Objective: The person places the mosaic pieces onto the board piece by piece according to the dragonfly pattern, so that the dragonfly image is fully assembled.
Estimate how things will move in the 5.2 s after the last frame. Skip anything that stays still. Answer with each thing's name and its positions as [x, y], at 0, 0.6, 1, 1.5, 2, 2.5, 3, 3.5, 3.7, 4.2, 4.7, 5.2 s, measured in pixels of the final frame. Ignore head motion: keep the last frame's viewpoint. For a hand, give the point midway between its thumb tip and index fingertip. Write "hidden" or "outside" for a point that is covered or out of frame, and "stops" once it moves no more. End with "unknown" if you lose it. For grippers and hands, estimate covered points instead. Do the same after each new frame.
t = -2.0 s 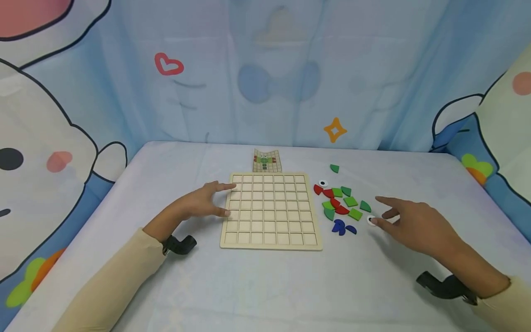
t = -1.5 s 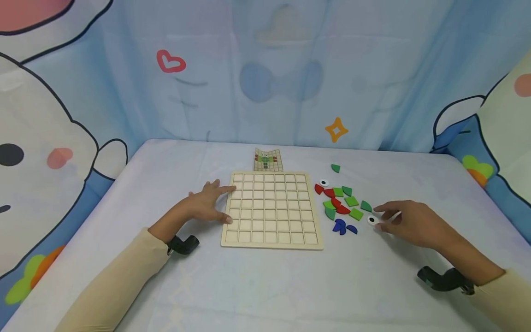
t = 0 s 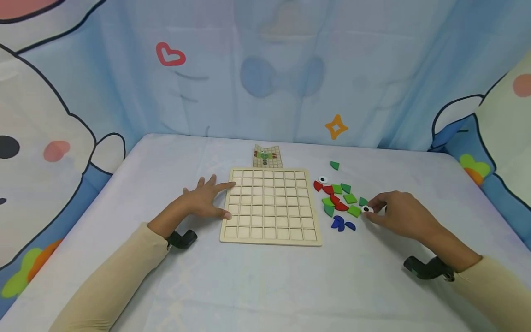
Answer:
white eye tile: [367, 209] [332, 196] [304, 188] [274, 179] [269, 179] stops
right hand: [378, 211] [344, 199] [316, 190] [287, 181] [283, 182] [281, 182] [281, 182] [282, 182] [283, 182] [295, 180] [326, 164] [336, 169]

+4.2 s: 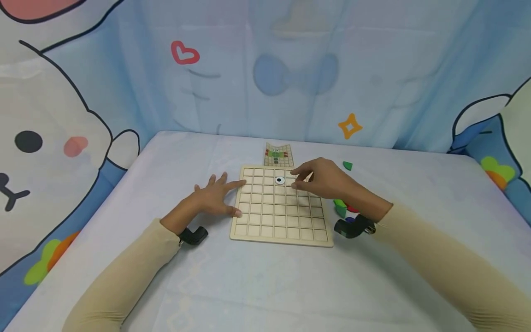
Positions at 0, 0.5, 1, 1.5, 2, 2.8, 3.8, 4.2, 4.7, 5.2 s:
white eye tile: [335, 180] [335, 180] [335, 180] [335, 180] [336, 180] [336, 178] [336, 180] [337, 178] [323, 173] [291, 175]
right hand: [306, 180] [339, 165] [349, 169] [348, 177] [347, 178] [346, 180] [347, 182] [348, 182] [335, 176] [303, 177]

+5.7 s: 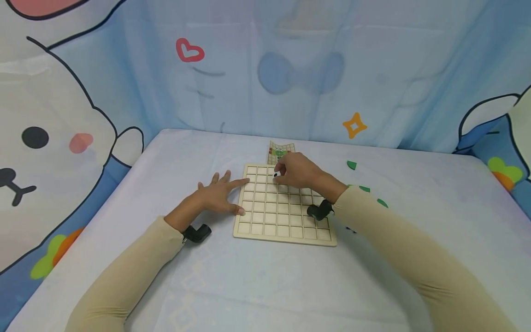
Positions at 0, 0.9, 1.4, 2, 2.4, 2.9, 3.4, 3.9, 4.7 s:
right hand: [290, 177] [284, 178] [284, 178] [285, 179] [285, 180] [292, 177] [326, 182] [359, 180] [364, 164]

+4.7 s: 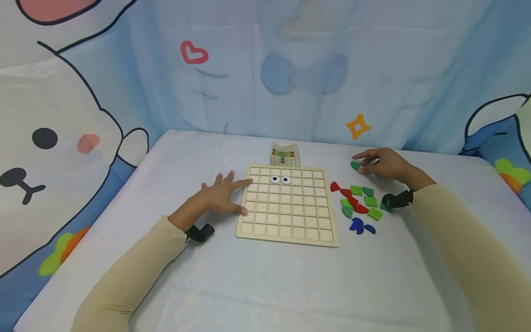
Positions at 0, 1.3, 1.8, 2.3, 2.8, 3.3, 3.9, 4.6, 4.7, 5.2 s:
dark green quarter-circle tile: [355, 165] [355, 166] [356, 165] [357, 167] [358, 168] [355, 168] [329, 168] [296, 179] [292, 180] [278, 185]
right hand: [368, 165] [367, 165] [370, 167] [373, 170] [373, 173] [370, 172] [344, 172] [312, 180] [309, 182] [294, 185]

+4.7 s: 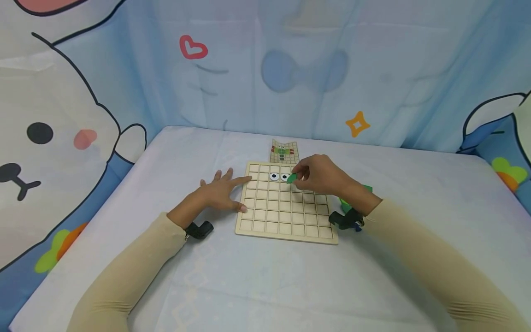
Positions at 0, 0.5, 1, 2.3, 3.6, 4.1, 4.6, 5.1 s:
dark green quarter-circle tile: [292, 178] [278, 183] [273, 185] stops
right hand: [308, 179] [294, 183] [290, 187] [289, 187] [291, 186] [320, 178] [362, 185] [372, 183]

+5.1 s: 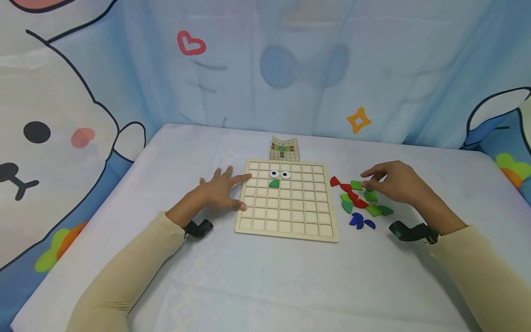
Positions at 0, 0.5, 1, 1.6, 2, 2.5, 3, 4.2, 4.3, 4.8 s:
dark green quarter-circle tile: [368, 185] [368, 184] [369, 184] [369, 182] [370, 181] [370, 182] [371, 182] [374, 180] [373, 179] [354, 180]
right hand: [373, 180] [379, 184] [379, 182] [381, 182] [383, 181] [379, 183] [380, 184] [378, 181] [377, 181] [361, 182]

